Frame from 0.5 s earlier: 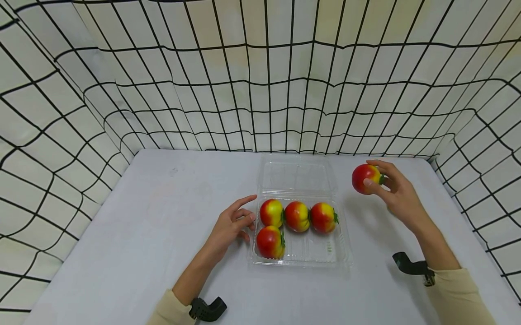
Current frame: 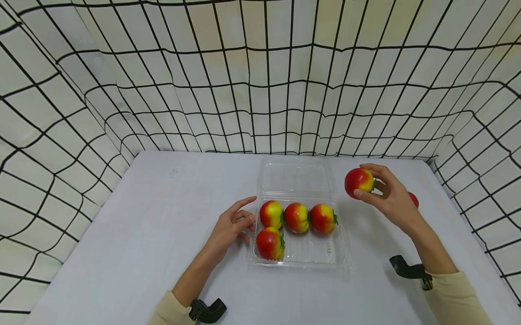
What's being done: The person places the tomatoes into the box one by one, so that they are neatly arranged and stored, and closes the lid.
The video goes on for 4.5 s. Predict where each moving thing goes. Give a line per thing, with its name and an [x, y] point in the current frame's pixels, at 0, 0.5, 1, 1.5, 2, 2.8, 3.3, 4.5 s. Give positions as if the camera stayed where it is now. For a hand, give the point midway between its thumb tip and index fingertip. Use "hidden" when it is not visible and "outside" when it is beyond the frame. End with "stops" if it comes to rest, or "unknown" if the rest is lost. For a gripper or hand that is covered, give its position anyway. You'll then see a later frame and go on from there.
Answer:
red and yellow tomato: [359, 183] [353, 184] [345, 188] [337, 194] [330, 198] [319, 207] [317, 211] [302, 230]
right hand: [347, 179] [342, 180] [335, 183] [328, 190] [322, 195] [310, 204] [306, 208] [291, 227]

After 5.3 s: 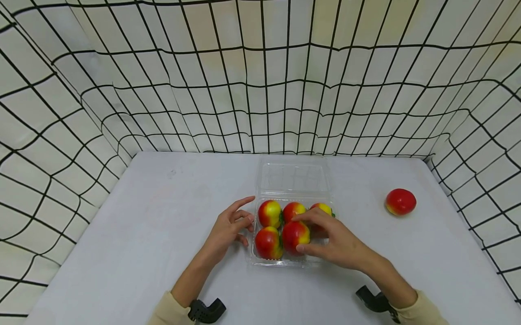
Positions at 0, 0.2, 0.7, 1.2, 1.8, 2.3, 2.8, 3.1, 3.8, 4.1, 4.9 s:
right hand: [283, 234] [282, 237] [281, 238] [281, 241] [283, 243] [286, 243] [293, 230] [301, 221] [315, 208] [321, 203] [335, 196]

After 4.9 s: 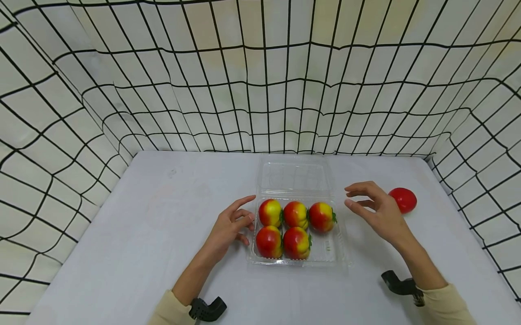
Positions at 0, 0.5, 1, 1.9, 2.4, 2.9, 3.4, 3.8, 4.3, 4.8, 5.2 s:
red and yellow tomato: [402, 200] [402, 200] [402, 200] [402, 200] [402, 200] [402, 200] [402, 200] [401, 201] [398, 200] [396, 199] [392, 196]
right hand: [336, 195] [345, 193] [354, 193] [376, 190] [382, 190] [389, 188] [391, 190] [388, 195] [387, 194] [380, 191] [377, 192]

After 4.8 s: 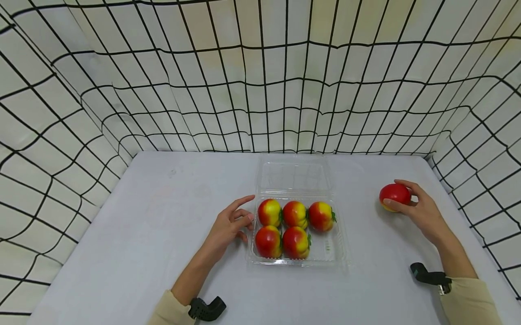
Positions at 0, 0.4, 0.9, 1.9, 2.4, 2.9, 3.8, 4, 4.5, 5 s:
red and yellow tomato: [395, 198] [391, 195] [387, 193] [370, 194] [359, 198] [354, 197] [342, 206] [340, 208] [334, 217] [331, 225]
right hand: [380, 191] [376, 192] [369, 190] [358, 187] [345, 194] [344, 193] [331, 203] [329, 206] [323, 215] [320, 223]

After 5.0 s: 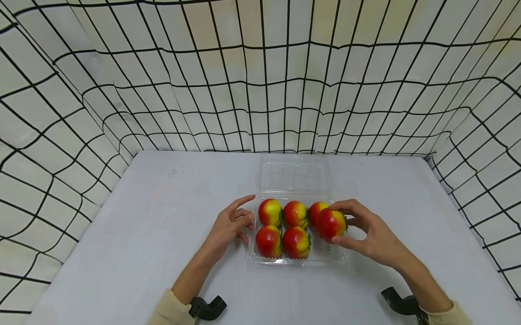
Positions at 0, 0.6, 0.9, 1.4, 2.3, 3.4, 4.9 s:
red and yellow tomato: [331, 225] [328, 234] [325, 237] [324, 240] stops
left hand: [246, 206] [246, 206] [246, 206] [246, 206] [246, 205] [246, 206] [247, 192]
right hand: [320, 223] [317, 231] [313, 234] [311, 241] [311, 241] [322, 217] [323, 188]

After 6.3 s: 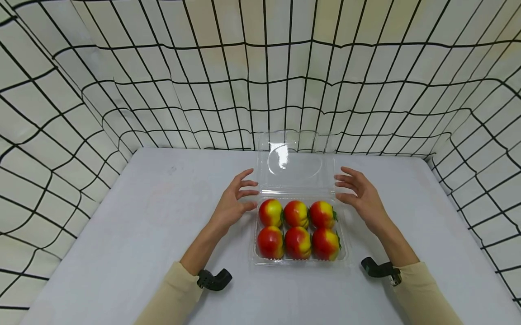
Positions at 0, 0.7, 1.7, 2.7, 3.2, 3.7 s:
left hand: [246, 186] [246, 181] [243, 143] [248, 138] [248, 142] [247, 144]
right hand: [327, 180] [330, 175] [333, 173] [333, 176] [339, 164] [338, 154]

